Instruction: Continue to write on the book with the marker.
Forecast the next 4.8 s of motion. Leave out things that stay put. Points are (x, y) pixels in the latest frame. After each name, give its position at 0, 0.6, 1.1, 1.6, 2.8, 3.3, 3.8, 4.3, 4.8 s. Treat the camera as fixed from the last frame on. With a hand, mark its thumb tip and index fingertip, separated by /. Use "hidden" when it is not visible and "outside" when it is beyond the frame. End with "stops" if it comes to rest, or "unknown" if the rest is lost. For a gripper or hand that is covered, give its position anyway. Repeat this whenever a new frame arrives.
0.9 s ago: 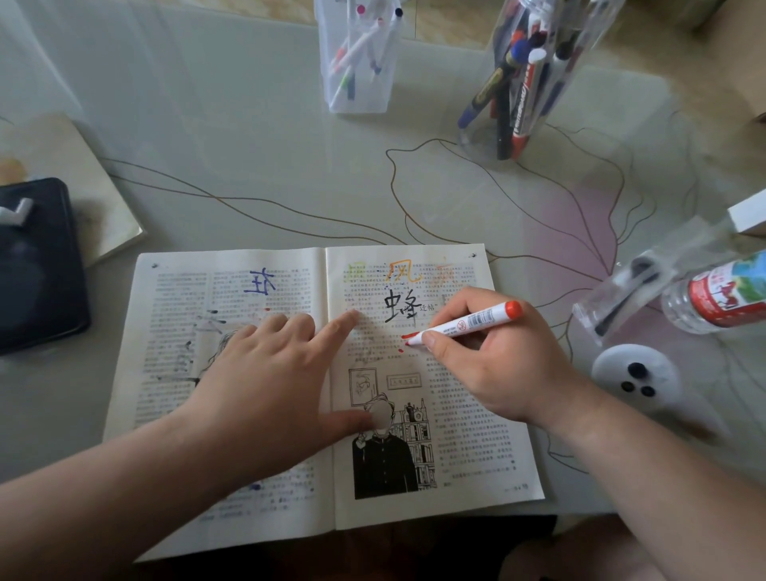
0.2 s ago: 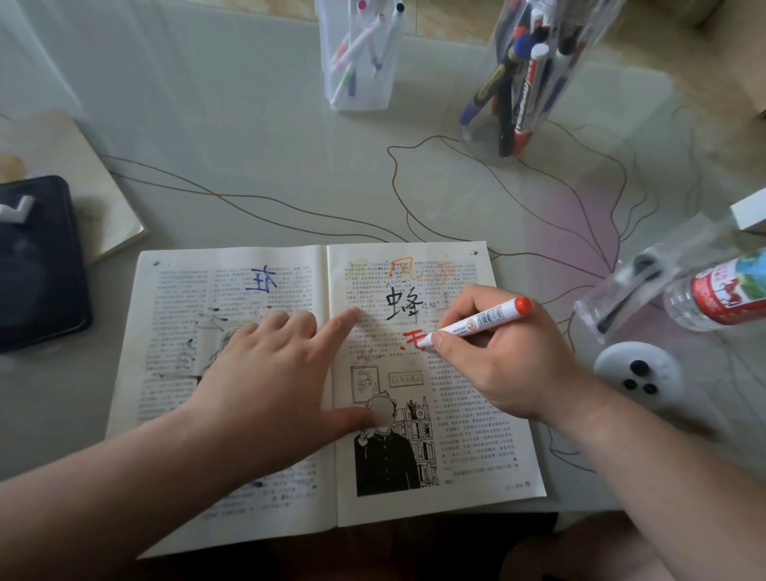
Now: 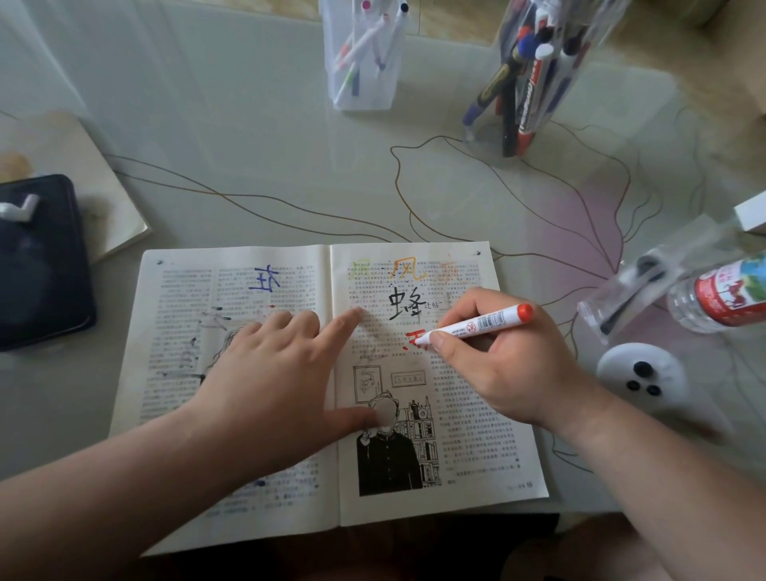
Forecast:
white marker with red end: (476, 325) (481, 322) (480, 327) (471, 333) (476, 336) (478, 331) (490, 323) (488, 329) (491, 333)
right hand: (432, 335)/(448, 343) (436, 335)/(456, 342) (432, 342)/(449, 348) (422, 350)/(439, 352) (433, 356)/(451, 359) (431, 347)/(447, 350) (442, 344)/(464, 347) (439, 346)/(464, 351) (443, 351)/(468, 354)

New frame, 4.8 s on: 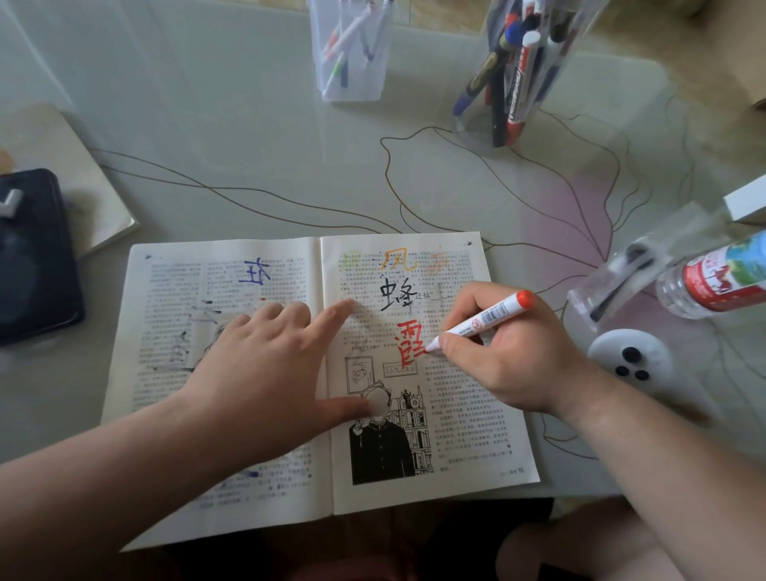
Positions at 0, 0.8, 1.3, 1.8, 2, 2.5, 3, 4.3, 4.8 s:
white marker with red end: (481, 321) (491, 304) (473, 324) (460, 323) (452, 323) (389, 367) (383, 320) outside outside
red marker cap: hidden (331, 331) (352, 359) hidden hidden hidden hidden outside hidden
left hand: (390, 403)/(359, 280) (405, 398)/(359, 240) (425, 434)/(402, 253) (348, 328)/(359, 311) (363, 324)/(357, 338) (328, 219)/(323, 329) (342, 211)/(327, 301) (373, 145)/(286, 207) (371, 175)/(298, 215)
right hand: (434, 340)/(458, 342) (440, 319)/(443, 313) (439, 323)/(436, 326) (417, 362)/(412, 318) (421, 354)/(405, 319) (380, 371)/(389, 368) (409, 329)/(410, 321) outside outside

